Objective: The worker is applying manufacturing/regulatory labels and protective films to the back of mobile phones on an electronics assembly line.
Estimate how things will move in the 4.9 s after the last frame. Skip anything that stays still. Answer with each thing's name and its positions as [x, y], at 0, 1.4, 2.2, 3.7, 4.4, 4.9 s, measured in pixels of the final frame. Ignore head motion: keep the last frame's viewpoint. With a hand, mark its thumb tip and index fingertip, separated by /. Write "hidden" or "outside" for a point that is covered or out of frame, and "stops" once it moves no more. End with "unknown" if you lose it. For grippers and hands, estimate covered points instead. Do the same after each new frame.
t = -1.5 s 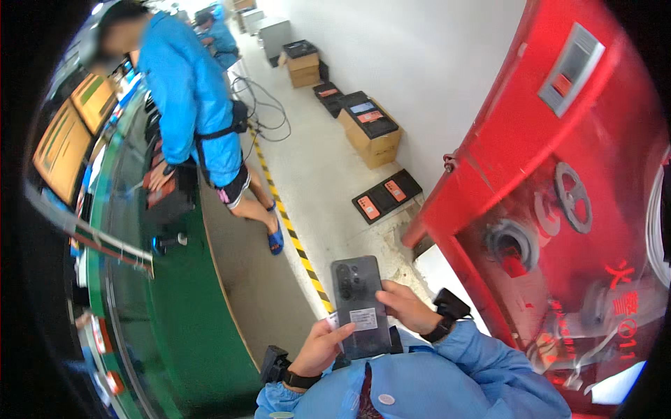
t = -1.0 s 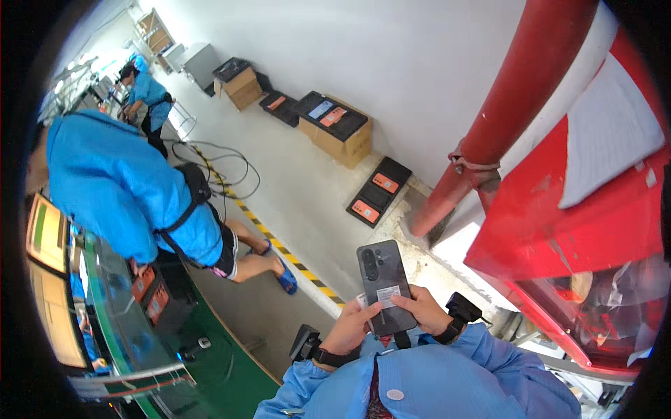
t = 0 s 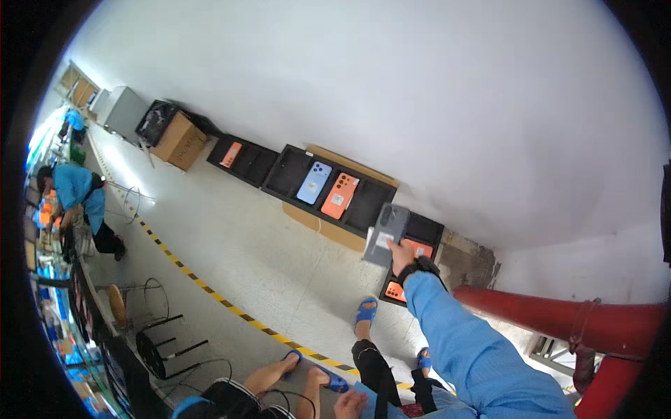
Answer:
dark gray smartphone: [386, 235] [369, 207] hidden hidden hidden hidden
left hand: [351, 393]/[355, 388] [339, 363]/[338, 352] outside [599, 400]/[600, 401] unknown
right hand: [387, 240]/[386, 241] [409, 326]/[406, 326] outside outside outside outside

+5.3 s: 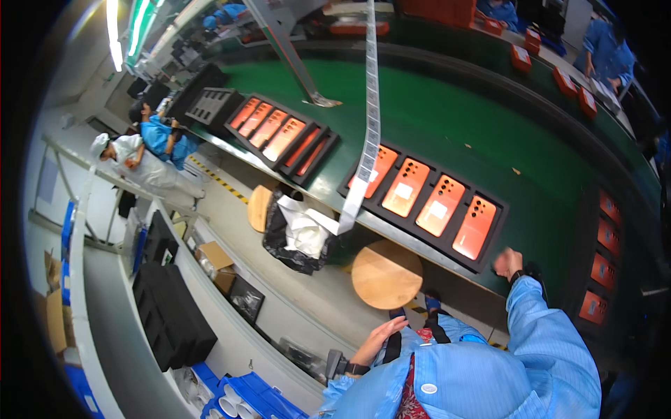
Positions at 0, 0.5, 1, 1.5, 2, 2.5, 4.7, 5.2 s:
left hand: [390, 321]/[400, 316] [415, 330]/[396, 329] [411, 313]/[393, 311] [368, 294]/[358, 301] [288, 302]/[293, 307] [261, 269]/[268, 274] [323, 203]/[320, 185] [281, 177]/[257, 173]
right hand: [504, 248]/[499, 256] [505, 245]/[496, 263] [499, 245]/[491, 261] [499, 257]/[490, 267] [515, 254]/[510, 263] [413, 247]/[448, 167] unknown

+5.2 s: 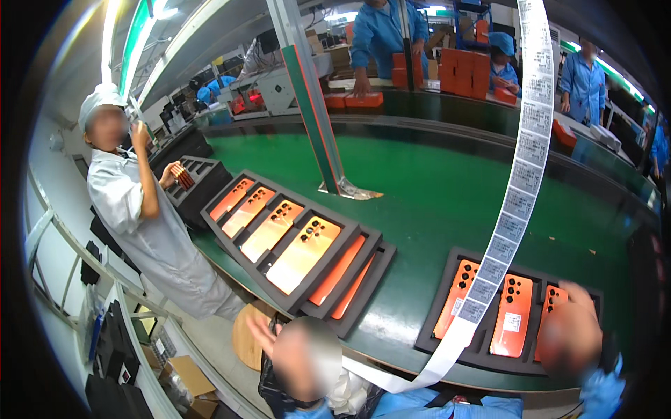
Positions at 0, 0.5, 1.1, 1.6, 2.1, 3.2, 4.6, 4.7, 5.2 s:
black foam tray with four orange phones: [276, 230] [273, 245] [287, 246] [291, 255] [292, 253] [296, 235] stops
black foam tray with four orange phones: [312, 258] [312, 258] [273, 256] [275, 263] [291, 255] [294, 251] hidden hidden hidden
long strip of barcode labels: [522, 189] [522, 189] [522, 189] [522, 189] [522, 189] [522, 189] [522, 189] [509, 204] [530, 211]
small barcode label: hidden hidden hidden hidden hidden hidden hidden [444, 318] [464, 325]
left hand: [299, 328]/[253, 315] [282, 301]/[263, 283] [310, 304]/[278, 288] [321, 317]/[286, 298] [286, 297]/[269, 293] [392, 330]/[364, 292] [441, 342]/[425, 297] [445, 336]/[436, 300] [472, 332]/[477, 337]
right hand: [553, 325]/[555, 303] [339, 229]/[344, 218] [359, 233]/[350, 223] [371, 240]/[358, 228] [375, 242]/[366, 232] [550, 379]/[567, 343] unknown

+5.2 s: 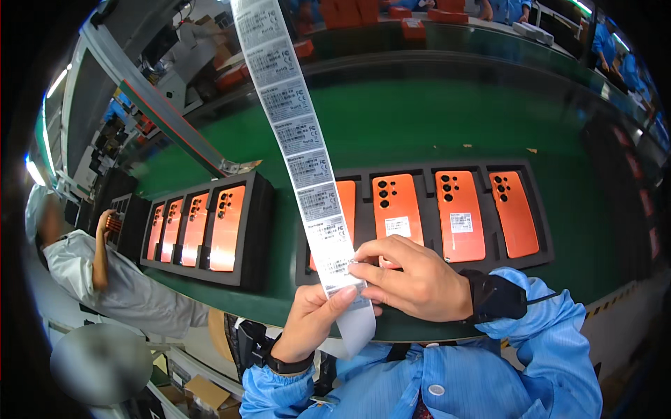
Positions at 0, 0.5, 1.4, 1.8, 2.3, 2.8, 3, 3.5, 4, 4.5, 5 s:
long strip of barcode labels: [300, 141] [329, 145] [473, 107] [528, 151] [541, 157] [550, 159] [558, 162] [468, 111] [426, 120] [432, 122] [434, 116]
small barcode label: [343, 285] [365, 288] [538, 199] [529, 196] [528, 193] [526, 192] [527, 193] [532, 204] [511, 227] [507, 225] [506, 224]
clear protective film: hidden hidden [512, 217] [512, 217] [512, 217] [512, 215] [509, 216] [496, 210] [481, 185] stops
left hand: [354, 291]/[372, 293] [342, 277]/[362, 272] [461, 235]/[463, 228] [489, 256]/[493, 255] [503, 255]/[501, 252] [507, 256]/[513, 248] [501, 262]/[508, 254] [492, 192]/[490, 192] [475, 165]/[475, 170] stops
right hand: [372, 293]/[359, 268] [390, 295]/[379, 280] [551, 198]/[551, 192] [537, 196]/[535, 192] [537, 197]/[533, 194] [536, 197]/[532, 194] [536, 197]/[533, 194] [541, 202]/[536, 200] [513, 223]/[517, 222] [507, 218]/[510, 218] [506, 218]/[509, 219]

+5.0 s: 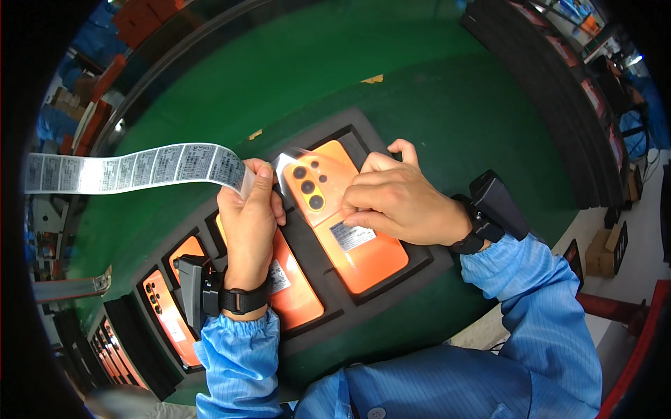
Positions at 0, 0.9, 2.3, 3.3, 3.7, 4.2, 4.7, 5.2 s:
black foam tray with four orange phones: [113, 356] [113, 356] [113, 356] [135, 372] [250, 256] [214, 303] [232, 294] [217, 328]
long strip of barcode labels: [147, 170] [134, 179] [71, 340] hidden [77, 231] [142, 252] [104, 253] [93, 299]
small barcode label: [352, 233] [353, 235] [235, 343] hidden hidden hidden hidden hidden
clear protective film: [302, 176] [306, 173] [217, 329] hidden hidden hidden hidden hidden
left hand: [266, 164]/[271, 171] [267, 164]/[274, 171] outside outside [159, 375]/[168, 371] [182, 360]/[170, 358] [181, 370]/[176, 370] [171, 412]/[193, 400]
right hand: [350, 219]/[359, 215] [354, 226]/[359, 216] [240, 362]/[217, 335] [190, 355]/[135, 239] [468, 203]/[434, 132] [449, 189]/[426, 132] [436, 215]/[418, 153] outside

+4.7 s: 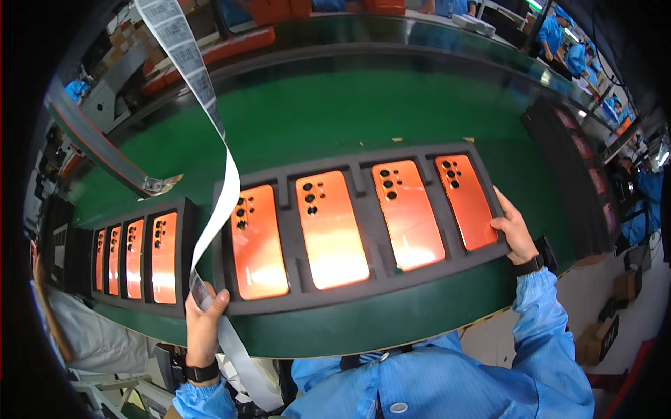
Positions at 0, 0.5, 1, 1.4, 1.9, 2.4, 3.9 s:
black foam tray with four orange phones: [367, 223] [355, 239] stops
long strip of barcode labels: [223, 147] [243, 151] [166, 174] [162, 197] [173, 199] [210, 180] [158, 241]
small barcode label: hidden hidden [233, 328] [237, 338] [237, 330] [263, 240] [306, 193]
clear protective film: hidden hidden [248, 254] [248, 254] [248, 254] [248, 254] [268, 255]
left hand: [226, 295]/[213, 296] [218, 319]/[253, 317] [245, 335]/[265, 310] [217, 302]/[245, 288] [213, 289]/[249, 270] [230, 307]/[232, 289] [249, 314]/[257, 303]
right hand: [494, 223]/[488, 187] [393, 346]/[372, 339] [260, 339]/[242, 317] [251, 328]/[238, 314] [265, 328]/[251, 316] [291, 247]/[272, 221] [321, 190]/[317, 188]

